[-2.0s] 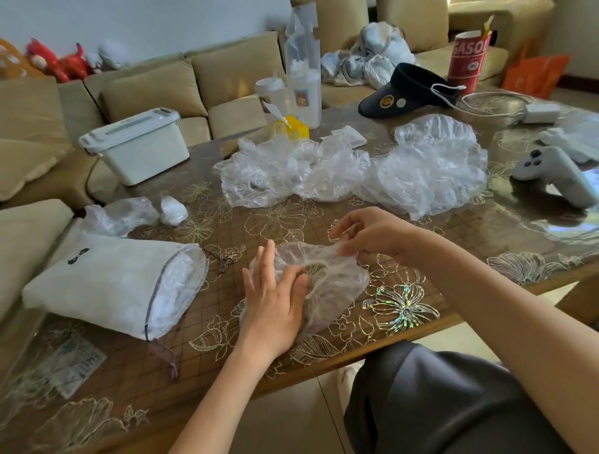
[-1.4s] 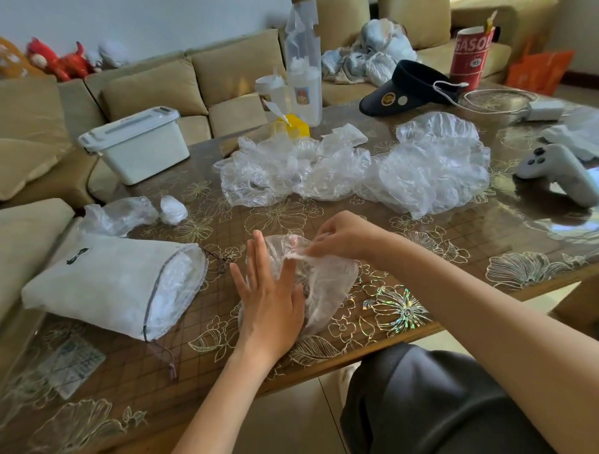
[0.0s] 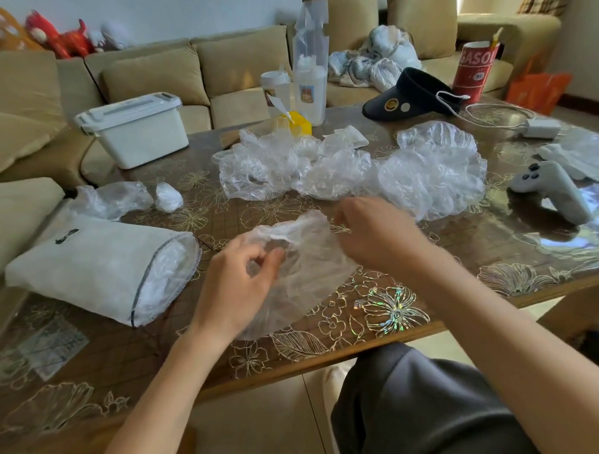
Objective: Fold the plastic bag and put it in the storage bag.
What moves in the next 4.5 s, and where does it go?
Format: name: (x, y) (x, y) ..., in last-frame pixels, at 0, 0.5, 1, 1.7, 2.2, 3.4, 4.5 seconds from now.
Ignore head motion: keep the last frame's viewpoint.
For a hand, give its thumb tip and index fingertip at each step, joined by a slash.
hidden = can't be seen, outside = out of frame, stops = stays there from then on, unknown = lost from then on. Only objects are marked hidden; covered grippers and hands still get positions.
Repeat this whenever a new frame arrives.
clear elastic-edged plastic bag: (295, 271) (298, 289) (302, 263) (306, 280) (307, 286) (294, 262) (304, 296)
left hand: (280, 248)/(275, 271) (247, 244)/(250, 242) (238, 221)/(250, 242) (297, 255)/(297, 230) (283, 270)/(268, 242) (247, 247)/(242, 275) (237, 157)/(261, 195)
right hand: (340, 224)/(337, 221) (316, 240)/(319, 246) (336, 202)/(337, 208) (302, 258)/(295, 241) (325, 252)/(321, 232) (326, 229)/(344, 251) (276, 258)/(279, 264)

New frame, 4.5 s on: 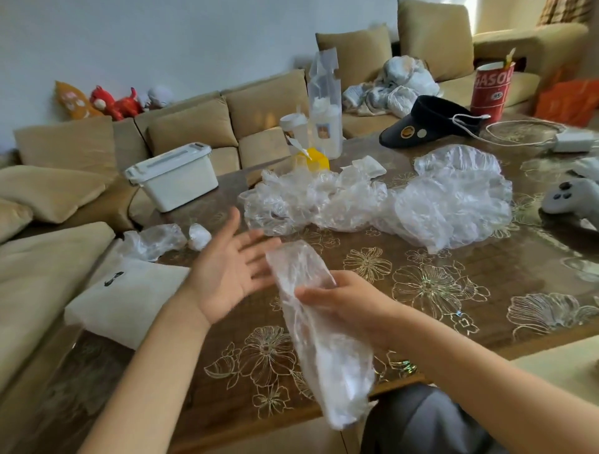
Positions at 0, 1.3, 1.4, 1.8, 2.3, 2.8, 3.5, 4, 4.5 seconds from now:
clear elastic-edged plastic bag: (320, 332) (296, 331) (286, 320) (268, 299) (289, 296) (294, 300) (296, 314) (262, 323) (234, 331)
left hand: (251, 205)/(277, 235) (293, 303)/(303, 300) (279, 294)/(291, 289) (266, 285)/(267, 280) (292, 317)/(294, 286) (283, 309)/(289, 288) (263, 286)/(296, 304) (251, 321)/(255, 308) (225, 333)/(228, 319)
right hand: (292, 295)/(295, 301) (334, 283)/(307, 253) (321, 307)/(287, 244) (264, 334)/(279, 339) (284, 312)/(312, 332) (295, 306)/(291, 287) (325, 315)/(321, 324) (317, 312)/(286, 315) (243, 339)/(245, 327)

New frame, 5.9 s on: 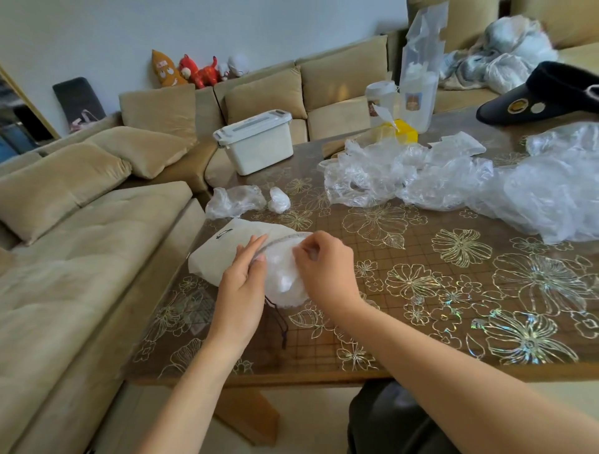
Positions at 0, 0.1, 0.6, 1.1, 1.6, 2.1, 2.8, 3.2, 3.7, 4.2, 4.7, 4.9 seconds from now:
clear elastic-edged plastic bag: (236, 201) (236, 201) (236, 201) (236, 201) (236, 201) (236, 201) (227, 200) (253, 174) (373, 231) (402, 260) (410, 275) (415, 292)
white drawstring storage bag: (241, 257) (242, 258) (249, 266) (253, 266) (261, 259) (236, 250) stops
left hand: (262, 252)/(268, 227) (267, 254)/(271, 227) (284, 286)/(289, 248) (288, 288)/(285, 254) (302, 290)/(305, 256) (292, 245)/(277, 239) (227, 213)/(217, 210) (218, 188)/(222, 188) (319, 209)/(317, 207) (367, 228)/(377, 238) (374, 235)/(384, 227) (382, 239)/(394, 227)
right hand: (300, 245)/(300, 255) (299, 245)/(298, 255) (297, 258)/(294, 260) (315, 247)/(293, 260) (323, 224)/(307, 236) (353, 246)/(340, 245) (240, 213)/(241, 216) (276, 167)/(259, 162) (404, 221)/(395, 215) (437, 220)/(443, 235) (435, 201)/(446, 239) (427, 185)/(414, 213)

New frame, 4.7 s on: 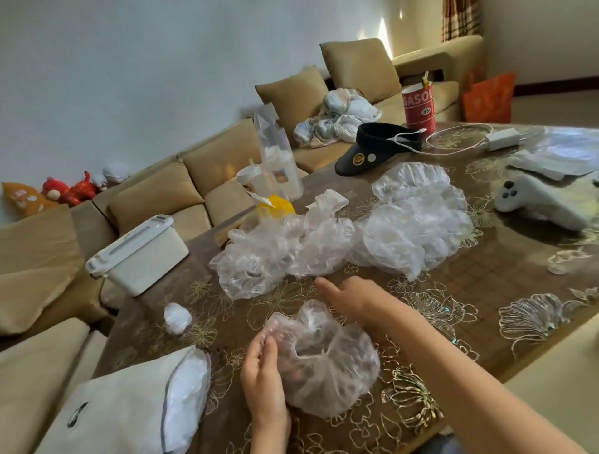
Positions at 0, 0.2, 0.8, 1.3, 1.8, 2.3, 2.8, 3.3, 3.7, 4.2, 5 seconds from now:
clear elastic-edged plastic bag: (321, 360) (329, 379) (311, 335) (305, 346) (297, 366) (308, 357) (294, 360) (289, 356) (284, 355) (294, 374) (278, 366)
left hand: (271, 336)/(277, 324) (278, 339)/(286, 321) (283, 337)/(283, 322) (249, 365)/(240, 340) (285, 340)/(273, 316) (303, 371)/(259, 335) (295, 382)/(272, 335) (272, 387)/(275, 379) (263, 386)/(267, 362) (247, 382)/(260, 393) (236, 363)/(235, 362)
right hand: (310, 283)/(337, 309) (294, 277)/(302, 295) (317, 293)/(332, 300) (356, 317)/(361, 306) (296, 331)/(281, 311) (335, 316)/(333, 285) (302, 367)/(294, 338) (311, 403)/(292, 349) (319, 343)/(314, 338) (325, 341)/(349, 350) (286, 311)/(285, 284)

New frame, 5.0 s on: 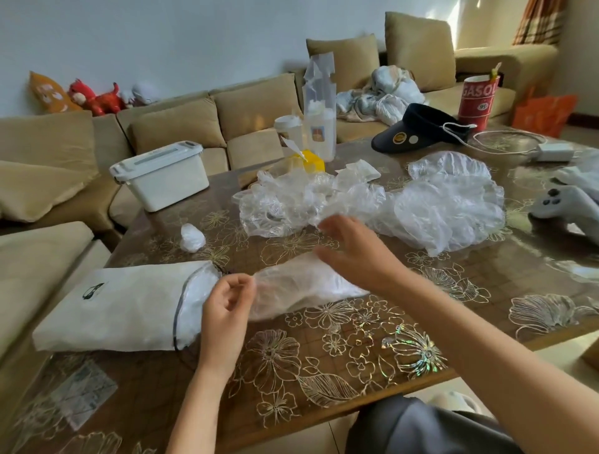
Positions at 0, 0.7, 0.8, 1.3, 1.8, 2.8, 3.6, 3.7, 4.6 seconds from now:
clear elastic-edged plastic bag: (301, 285) (317, 306) (314, 303) (303, 310) (314, 313) (289, 289) (307, 284) stops
left hand: (257, 277)/(256, 276) (297, 254)/(299, 265) (295, 266)/(296, 268) (289, 274)/(284, 271) (280, 266)/(291, 267) (295, 277)/(298, 278) (307, 295)/(317, 277) (303, 294)/(312, 276) (300, 288)/(302, 277)
right hand: (313, 245)/(316, 222) (296, 283)/(300, 294) (299, 278)/(301, 291) (307, 271)/(298, 274) (324, 274)/(311, 278) (310, 324)/(283, 301) (305, 301)/(327, 310) (302, 301)/(323, 308) (312, 284)/(316, 276)

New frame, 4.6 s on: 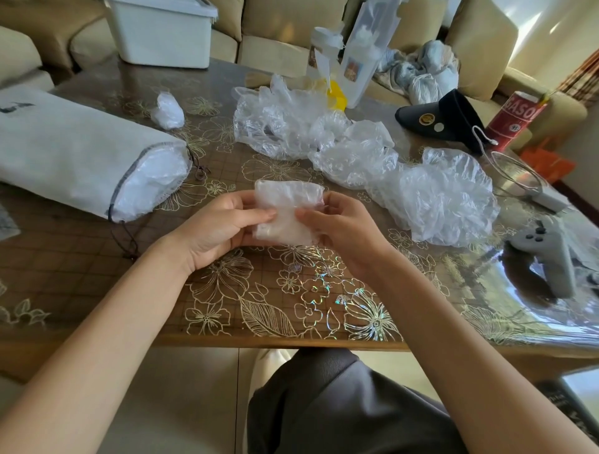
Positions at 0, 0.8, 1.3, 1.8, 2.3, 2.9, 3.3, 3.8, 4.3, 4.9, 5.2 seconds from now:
clear elastic-edged plastic bag: (287, 212) (288, 208) (284, 213) (282, 216) (203, 169) (127, 186) hidden hidden hidden hidden hidden
white drawstring storage bag: (80, 153) (80, 153) (80, 153) (80, 153) (57, 146) (56, 159) (60, 167) (60, 164) (61, 154) (92, 135) (92, 135)
clear crumpled plastic bag: (431, 206) (431, 206) (431, 206) (431, 206) (431, 206) (431, 206) (431, 206) (431, 206) (431, 206) (431, 206) (438, 170)
left hand: (279, 214)/(285, 203) (271, 177)/(299, 211) (279, 210)/(284, 205) (232, 194)/(237, 187) (106, 153)/(100, 125) (96, 167)/(104, 126) (130, 214)/(140, 163) (128, 211)/(129, 164) (164, 216)/(145, 158) (315, 189)/(310, 177) (322, 182)/(324, 188)
right hand: (293, 215)/(299, 209) (318, 225)/(300, 220) (309, 192)/(299, 185) (285, 224)/(291, 223) (204, 175)/(206, 170) (115, 188)/(139, 184) (134, 199)/(128, 196) (145, 212)/(129, 184) (176, 178)/(165, 174) (409, 229)/(422, 210) (424, 190)/(423, 190)

